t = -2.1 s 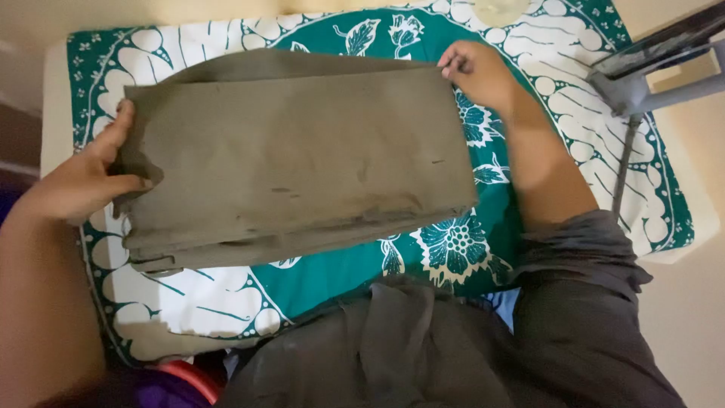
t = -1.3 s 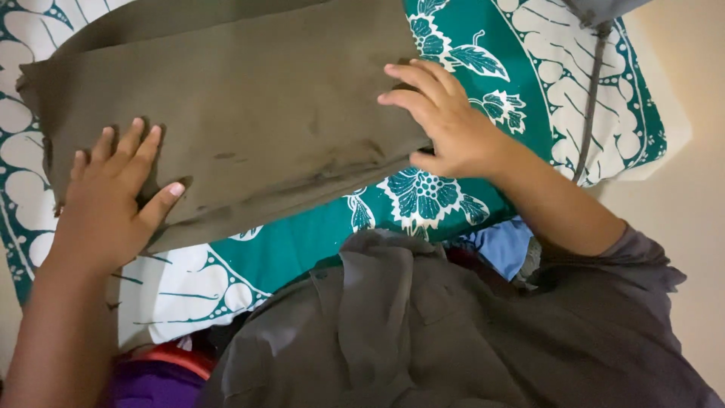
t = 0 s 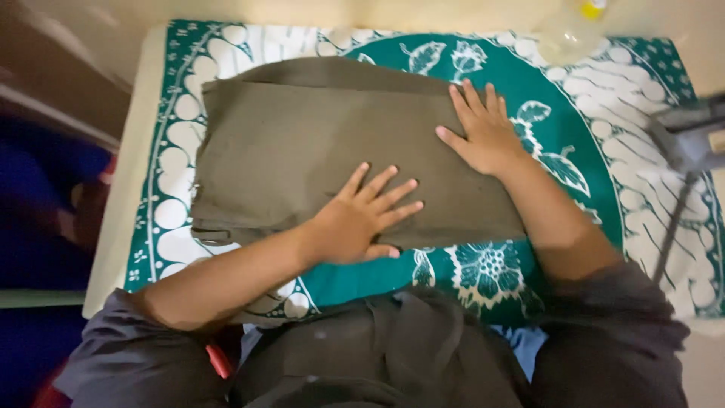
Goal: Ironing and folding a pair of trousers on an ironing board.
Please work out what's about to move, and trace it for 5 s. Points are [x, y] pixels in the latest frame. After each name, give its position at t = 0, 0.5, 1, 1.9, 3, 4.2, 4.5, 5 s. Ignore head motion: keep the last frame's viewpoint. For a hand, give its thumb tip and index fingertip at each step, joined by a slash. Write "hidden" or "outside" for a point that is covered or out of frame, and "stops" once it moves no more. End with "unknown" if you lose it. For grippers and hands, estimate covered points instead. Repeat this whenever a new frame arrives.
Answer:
folded olive-brown trousers: [349, 156] [349, 156] [307, 163] [308, 157] [413, 148] [375, 132] [377, 138] [378, 138]
left hand: [394, 253]/[418, 203] [288, 209]/[299, 180] [159, 154]/[144, 172] [163, 190]/[167, 121] [270, 159]/[266, 77] [315, 47]/[308, 46] [308, 49]/[298, 49] [302, 61]/[306, 42]
right hand: [437, 131]/[453, 90] [463, 97]/[488, 82] [413, 113]/[436, 85] [437, 164]/[429, 89] [554, 166]/[557, 98] [357, 31]/[358, 32] [354, 43]/[360, 43] [365, 56]/[365, 43]

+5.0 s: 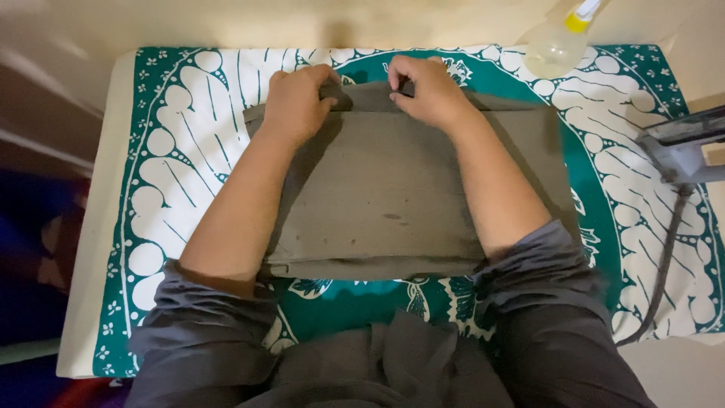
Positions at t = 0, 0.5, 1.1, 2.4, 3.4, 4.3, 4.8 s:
folded olive-brown trousers: [406, 184] [413, 191] [416, 196] [422, 185] [451, 185] stops
grey and chrome clothes iron: [691, 142] [691, 142] [691, 142] [691, 142] [691, 142] [658, 203] [439, 225]
left hand: [328, 104]/[333, 85] [350, 140]/[352, 112] [364, 121]/[357, 113] [339, 107]/[324, 90] [375, 202]/[364, 137] [318, 248]/[332, 158] [321, 252]/[330, 158]
right hand: [396, 98]/[396, 87] [394, 131]/[402, 118] [404, 117]/[406, 112] [545, 128]/[569, 123] [688, 208]/outside [638, 137]/[646, 125] [404, 174]/[426, 152]

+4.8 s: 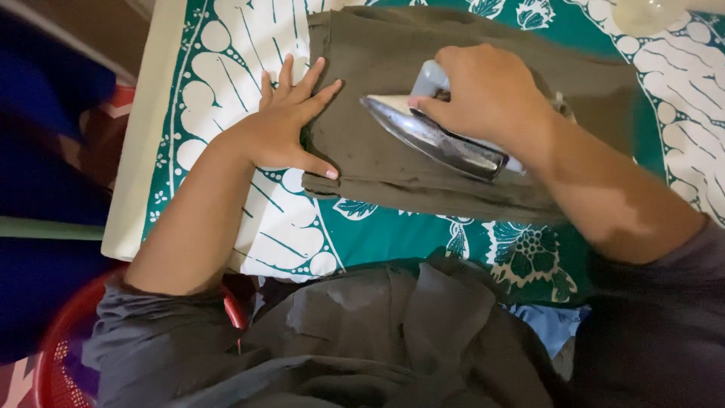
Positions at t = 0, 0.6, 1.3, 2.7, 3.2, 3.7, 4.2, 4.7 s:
grey and chrome clothes iron: [453, 130] [424, 145] [433, 86] [490, 73] [541, 55] [626, 70] [702, 73] [703, 93]
left hand: [329, 184]/[340, 84] [329, 189]/[342, 85] [329, 187]/[337, 80] [389, 123]/[363, 31] [408, 121]/[392, 36] [414, 123]/[398, 36] [415, 128]/[401, 36] [413, 138]/[406, 35]
right hand: [419, 99]/[444, 75] [391, 135]/[408, 107] [403, 68]/[422, 34] [459, 50]/[476, 11] [520, 29]/outside [621, 30]/[643, 21] [686, 40]/[713, 34] unknown

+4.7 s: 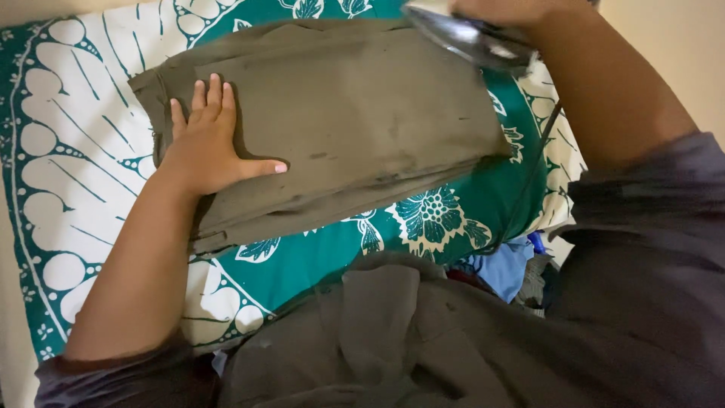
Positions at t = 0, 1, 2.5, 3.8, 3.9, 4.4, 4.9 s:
grey and chrome clothes iron: [475, 51] [490, 78] [487, 133] [358, 160] [352, 144] [311, 152] [303, 164]
left hand: [282, 173]/[229, 84] [286, 170]/[240, 79] [281, 171]/[236, 79] [256, 225]/[227, 121] [255, 225]/[226, 121] [251, 235]/[221, 123] [185, 169]/[213, 129]

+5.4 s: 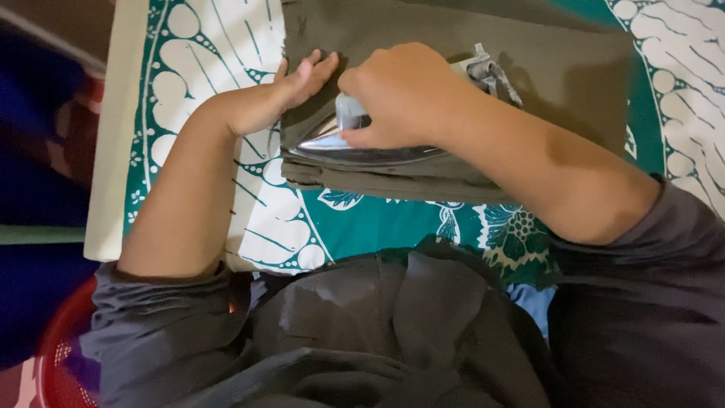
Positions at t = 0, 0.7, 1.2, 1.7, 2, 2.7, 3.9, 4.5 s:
grey and chrome clothes iron: [376, 134] [534, 146] [571, 164] [536, 136] [582, 90] [664, 67] [665, 132] [629, 137]
left hand: [305, 81]/[332, 63] [327, 139]/[349, 62] [400, 157]/[406, 72] [402, 169]/[412, 73] [406, 174]/[412, 76] [409, 171]/[412, 73] [410, 167]/[417, 67] [399, 170]/[408, 69]
right hand: [356, 129]/[370, 100] [516, 138]/[536, 108] [559, 162]/[596, 136] [523, 127]/[558, 99] [570, 57]/[601, 23] [673, 3]/outside [656, 91]/[708, 79] [614, 113]/[664, 84]

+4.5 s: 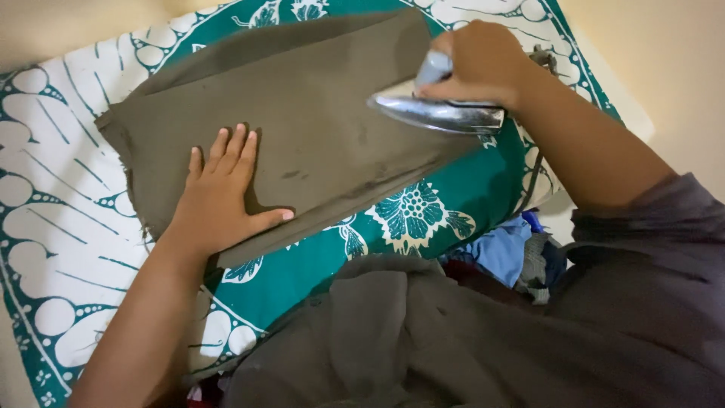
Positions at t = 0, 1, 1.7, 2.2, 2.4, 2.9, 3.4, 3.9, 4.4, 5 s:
grey and chrome clothes iron: [444, 104] [364, 129] [321, 110] [301, 105] [293, 107] [258, 108] [227, 116] [207, 125] [250, 105] [316, 82]
left hand: [291, 216]/[253, 133] [295, 221]/[250, 141] [293, 227]/[242, 148] [299, 225]/[262, 157] [306, 227]/[293, 167] [309, 224]/[295, 166] [312, 225]/[298, 167] [310, 228]/[298, 168] [306, 226]/[293, 166] [310, 222]/[298, 161]
right hand: [424, 93]/[442, 59] [341, 121]/[352, 94] [288, 97]/[295, 59] [270, 102]/[270, 65] [260, 98]/[266, 62] [227, 104]/[222, 64] [194, 114]/[187, 76] [173, 124]/[161, 84] [215, 100]/[212, 61] [286, 80]/[287, 39]

